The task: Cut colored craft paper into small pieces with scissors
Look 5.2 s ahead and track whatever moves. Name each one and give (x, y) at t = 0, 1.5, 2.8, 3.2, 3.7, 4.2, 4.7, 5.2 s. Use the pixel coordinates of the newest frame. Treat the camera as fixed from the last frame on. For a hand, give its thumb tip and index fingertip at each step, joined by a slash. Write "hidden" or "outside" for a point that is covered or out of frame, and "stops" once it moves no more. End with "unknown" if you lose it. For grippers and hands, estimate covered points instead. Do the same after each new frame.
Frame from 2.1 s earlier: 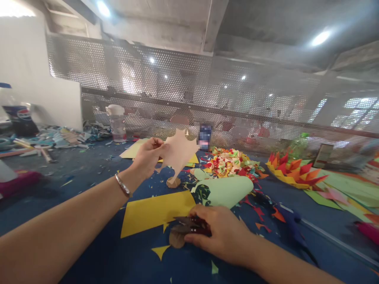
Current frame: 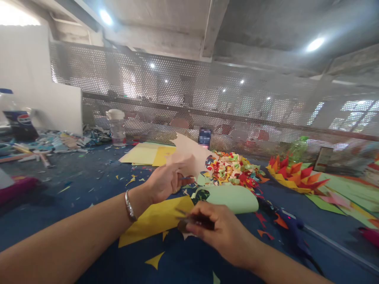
pale pink paper sheet: (191, 155) (212, 170) (211, 167) (211, 169) (211, 169) (211, 172) (205, 166) (204, 164)
small thread snips: (195, 219) (215, 194) (219, 187) (217, 187) (220, 188) (218, 189) (219, 186) (224, 183)
brown cardboard disc: (184, 226) (202, 197) (208, 191) (208, 193) (208, 194) (208, 196) (205, 188) (208, 187)
left hand: (190, 162)/(193, 165) (203, 175)/(206, 187) (210, 185)/(212, 192) (210, 186)/(216, 194) (208, 187)/(217, 194) (208, 187)/(216, 198) (210, 190)/(210, 187) (211, 190)/(215, 182)
right hand: (188, 229)/(191, 231) (207, 197)/(211, 202) (214, 192)/(215, 187) (215, 192)/(214, 188) (216, 193)/(214, 188) (216, 194)/(213, 189) (216, 191)/(216, 193) (216, 187)/(216, 194)

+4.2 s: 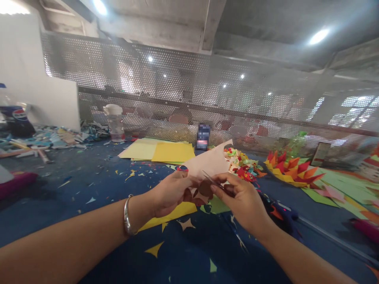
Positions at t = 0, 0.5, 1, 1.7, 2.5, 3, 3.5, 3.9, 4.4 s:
pale pink paper sheet: (208, 166) (203, 160) (202, 158) (189, 147) (196, 153) (197, 153) (203, 151) (207, 150) (209, 151)
small thread snips: (216, 182) (217, 180) (222, 177) (214, 179) stops
brown cardboard disc: (205, 189) (202, 181) (205, 181) (198, 167) (205, 175) stops
left hand: (206, 181)/(213, 191) (207, 183)/(208, 181) (209, 183)/(212, 175) (202, 168)/(201, 164) (210, 176)/(209, 174) (210, 177)/(210, 171) unknown
right hand: (213, 187)/(211, 183) (214, 184)/(214, 186) (214, 181)/(214, 187) (216, 176)/(215, 194) (217, 175)/(219, 194) (218, 175)/(219, 194) (217, 175)/(220, 196) stops

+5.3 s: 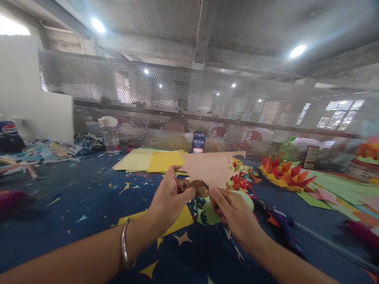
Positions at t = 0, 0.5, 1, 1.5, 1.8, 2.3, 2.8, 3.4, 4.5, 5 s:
pale pink paper sheet: (208, 168) (213, 172) (213, 174) (220, 174) (218, 173) (217, 175) (218, 174) (220, 180) (217, 185) (219, 187)
small thread snips: (208, 189) (208, 191) (208, 191) (219, 191) (213, 186) (207, 189) (208, 190) stops
brown cardboard disc: (197, 188) (196, 190) (193, 188) (202, 191) (197, 187) (192, 185) (194, 185) (198, 191) (196, 193) (197, 196)
left hand: (200, 187)/(187, 170) (199, 190)/(189, 170) (196, 188)/(188, 171) (207, 195)/(199, 182) (202, 187)/(195, 188) (197, 185)/(192, 187) (198, 186)/(193, 189) (202, 196)/(194, 199) (200, 198)/(198, 198) (200, 200)/(198, 200)
right hand: (210, 188)/(218, 209) (210, 190)/(220, 210) (210, 193)/(223, 210) (208, 196)/(211, 203) (213, 189)/(212, 203) (210, 190)/(212, 209) (209, 190)/(214, 210) (209, 191)/(216, 210) (208, 193)/(220, 211) (208, 195)/(218, 213)

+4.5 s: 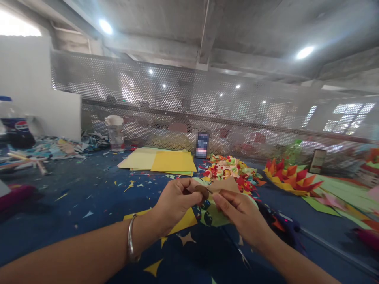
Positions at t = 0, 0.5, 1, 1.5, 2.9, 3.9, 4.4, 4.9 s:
pale pink paper sheet: (224, 186) (225, 189) (206, 188) stops
small thread snips: (213, 192) (213, 194) (219, 192) (221, 190) (217, 191) (216, 192) stops
brown cardboard disc: (201, 193) (202, 196) (204, 203) (206, 195) (206, 193) stops
left hand: (205, 199)/(203, 198) (205, 200)/(203, 200) (208, 208)/(203, 190) (213, 195)/(207, 199) (212, 193)/(210, 199) (209, 195)/(207, 200) (208, 195)/(207, 201) (208, 198)/(209, 204)
right hand: (213, 194)/(225, 213) (213, 196)/(223, 214) (213, 195)/(221, 207) (217, 194)/(219, 204) (217, 193)/(225, 211) (219, 194)/(230, 213) (219, 195)/(229, 213) (217, 197)/(227, 214)

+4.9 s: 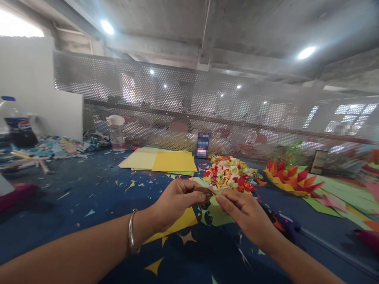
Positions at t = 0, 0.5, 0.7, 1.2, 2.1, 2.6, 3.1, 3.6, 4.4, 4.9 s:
small thread snips: (215, 193) (214, 195) (213, 195) (222, 197) (215, 196) (216, 193) (217, 201) (219, 206) stops
brown cardboard disc: (204, 193) (204, 194) (203, 195) (206, 204) (206, 200) (206, 201) (188, 229) (188, 229) (184, 213) (159, 210)
brown cardboard disc: (171, 191) (171, 191) (171, 191) (171, 191) hidden hidden hidden (173, 192) (174, 187) (175, 184)
left hand: (209, 198)/(209, 203) (206, 199)/(211, 202) (206, 200)/(212, 202) (213, 211)/(214, 216) (213, 202)/(212, 205) (213, 203)/(212, 206) (192, 209)/(192, 209) (177, 187)/(176, 185) (187, 214)/(190, 207) (177, 191)/(177, 183)
right hand: (217, 197)/(227, 214) (217, 197)/(223, 213) (217, 196)/(224, 213) (213, 202)/(216, 206) (217, 200)/(220, 212) (218, 196)/(226, 213) (212, 201)/(223, 213) (213, 207)/(224, 215) (217, 211)/(223, 213) (218, 212)/(220, 209)

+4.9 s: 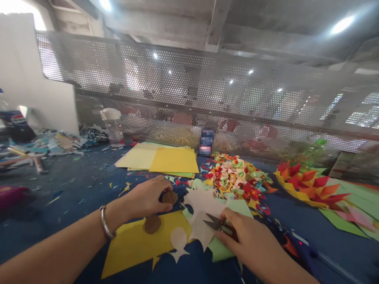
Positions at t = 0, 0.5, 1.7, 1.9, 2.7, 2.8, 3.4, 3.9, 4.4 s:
pale pink paper sheet: (204, 213) (204, 213) (204, 213) (204, 213) (204, 213) (204, 213) (192, 187) (171, 175) (164, 172)
small thread snips: (220, 226) (220, 226) (238, 200) (240, 200) (226, 212) stops
brown cardboard disc: (169, 198) (157, 188) (152, 192) stops
light green paper sheet: (228, 229) (228, 229) (223, 231) (206, 215) (161, 172) (169, 167) stops
left hand: (172, 205)/(173, 193) (158, 190)/(161, 183) (193, 205)/(198, 208) (173, 172)/(175, 172) (146, 160)/(151, 153) (163, 173)/(169, 169) (182, 180)/(184, 169) (168, 167)/(170, 156) (191, 184)/(196, 183)
right hand: (219, 232)/(221, 226) (220, 231)/(223, 228) (231, 206)/(235, 200) (232, 204)/(235, 200) (226, 218)/(226, 217) stops

